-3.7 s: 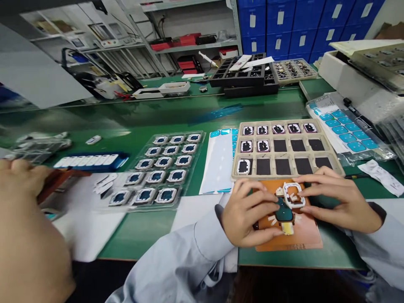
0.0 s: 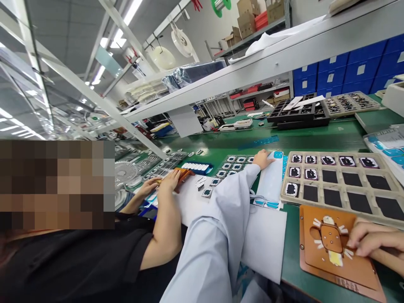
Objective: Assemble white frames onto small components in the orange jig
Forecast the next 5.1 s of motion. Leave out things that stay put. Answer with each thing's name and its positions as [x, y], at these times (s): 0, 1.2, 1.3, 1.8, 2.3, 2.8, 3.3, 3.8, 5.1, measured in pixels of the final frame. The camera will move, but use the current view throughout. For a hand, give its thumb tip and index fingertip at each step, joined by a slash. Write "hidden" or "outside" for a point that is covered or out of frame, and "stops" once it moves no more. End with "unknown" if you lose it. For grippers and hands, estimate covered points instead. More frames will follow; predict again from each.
purple-edged white frame: [311, 174] [311, 173] [312, 172] [343, 215] [348, 213] [347, 202] [348, 224] [354, 228] [332, 233]
teal adhesive film: [278, 155] [330, 239] [331, 238] [330, 237] [329, 235] [330, 236] [330, 235] [331, 236] hidden
left hand: [273, 158]/[271, 153] [327, 256]/[330, 237] [322, 260]/[331, 236] [318, 271]/[331, 243] [321, 291]/[336, 244] [324, 286]/[337, 242] [325, 283]/[333, 241] [326, 284]/[333, 243] [334, 270]/[335, 220]
right hand: [365, 253]/[360, 258] [314, 181]/[309, 180] [314, 180]/[309, 179] [348, 229]/[337, 224] [357, 233]/[350, 229] [360, 228]/[357, 222] [347, 238]/[362, 245] [366, 254]/[362, 244] [338, 253]/[339, 231]

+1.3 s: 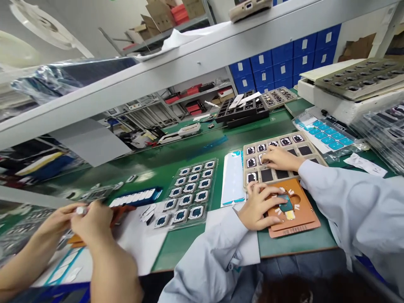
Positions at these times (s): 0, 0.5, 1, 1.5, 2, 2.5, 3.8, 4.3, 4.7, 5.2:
purple-edged white frame: [263, 158] [283, 181] [282, 176] [283, 170] [285, 185] [290, 186] [279, 197] [281, 199] [260, 190] [259, 187]
teal adhesive film: [285, 204] [284, 203] [284, 202] [284, 202] [283, 202] [285, 202] hidden [284, 202] [263, 193] [262, 191]
left hand: [281, 223]/[286, 202] [281, 233]/[286, 207] [287, 246]/[289, 206] [287, 241]/[289, 204] [287, 239]/[286, 205] [288, 239]/[286, 206] [290, 225]/[284, 189] [294, 219]/[286, 196] [275, 205]/[263, 192] [275, 202]/[254, 192]
right hand: [266, 164]/[263, 165] [292, 191]/[285, 191] [296, 191]/[291, 190] [299, 186]/[296, 183] [293, 198]/[301, 198] [306, 202]/[302, 197] [291, 211]/[288, 195] [290, 211]/[284, 198] [293, 199]/[288, 189] [294, 202]/[286, 194]

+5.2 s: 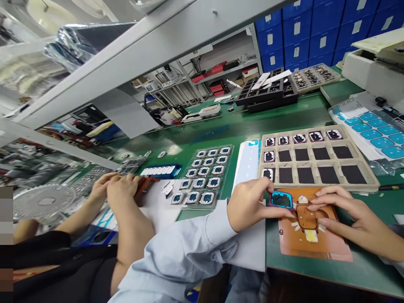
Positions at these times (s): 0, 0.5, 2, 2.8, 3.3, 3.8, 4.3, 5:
purple-edged white frame: [280, 200] [245, 142] hidden hidden hidden hidden hidden hidden
teal adhesive film: [280, 199] [245, 142] hidden hidden hidden hidden hidden hidden
teal adhesive film: hidden hidden hidden [251, 132] [313, 208] [307, 210] [306, 215] [308, 216]
left hand: [297, 220]/[269, 197] [250, 144]/[245, 140] [244, 139]/[244, 136] [255, 137]/[252, 131] [285, 220]/[322, 213] [300, 243]/[309, 222] [302, 241]/[307, 223] [301, 225]/[305, 214]

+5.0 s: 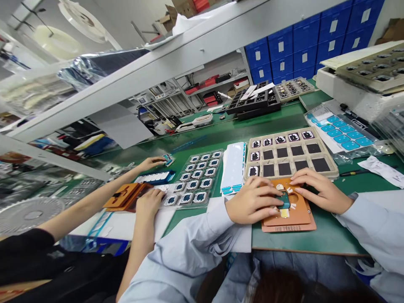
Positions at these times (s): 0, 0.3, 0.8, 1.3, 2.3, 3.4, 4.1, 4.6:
white square frame: [254, 171] [254, 172] [285, 185] [271, 189] [285, 187] [278, 195] stops
left hand: [275, 206]/[281, 199] [255, 181]/[255, 175] [285, 198]/[289, 175] [278, 197]/[279, 185] [283, 205]/[279, 185] [281, 211]/[276, 187] [282, 212]/[277, 187] [285, 213]/[277, 186]
right hand: [297, 188]/[290, 186] [298, 188]/[290, 187] [289, 191]/[285, 178] [287, 190]/[283, 191] [291, 195]/[285, 188] [285, 207]/[282, 197] [285, 205]/[279, 192] [283, 206]/[277, 191]

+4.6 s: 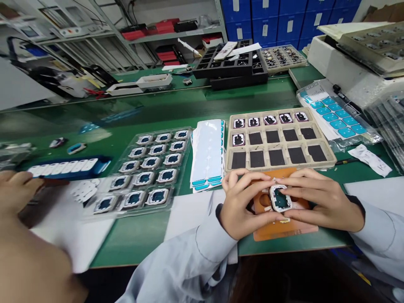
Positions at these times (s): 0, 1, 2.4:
white square frame: [280, 198] [278, 199] [207, 131]
teal adhesive film: [280, 199] [278, 199] [207, 131]
left hand: [286, 219]/[275, 184] [280, 216]/[273, 186] [215, 136]/[207, 124]
right hand: [286, 212]/[279, 194] [288, 208]/[282, 198] [308, 209]/[298, 179]

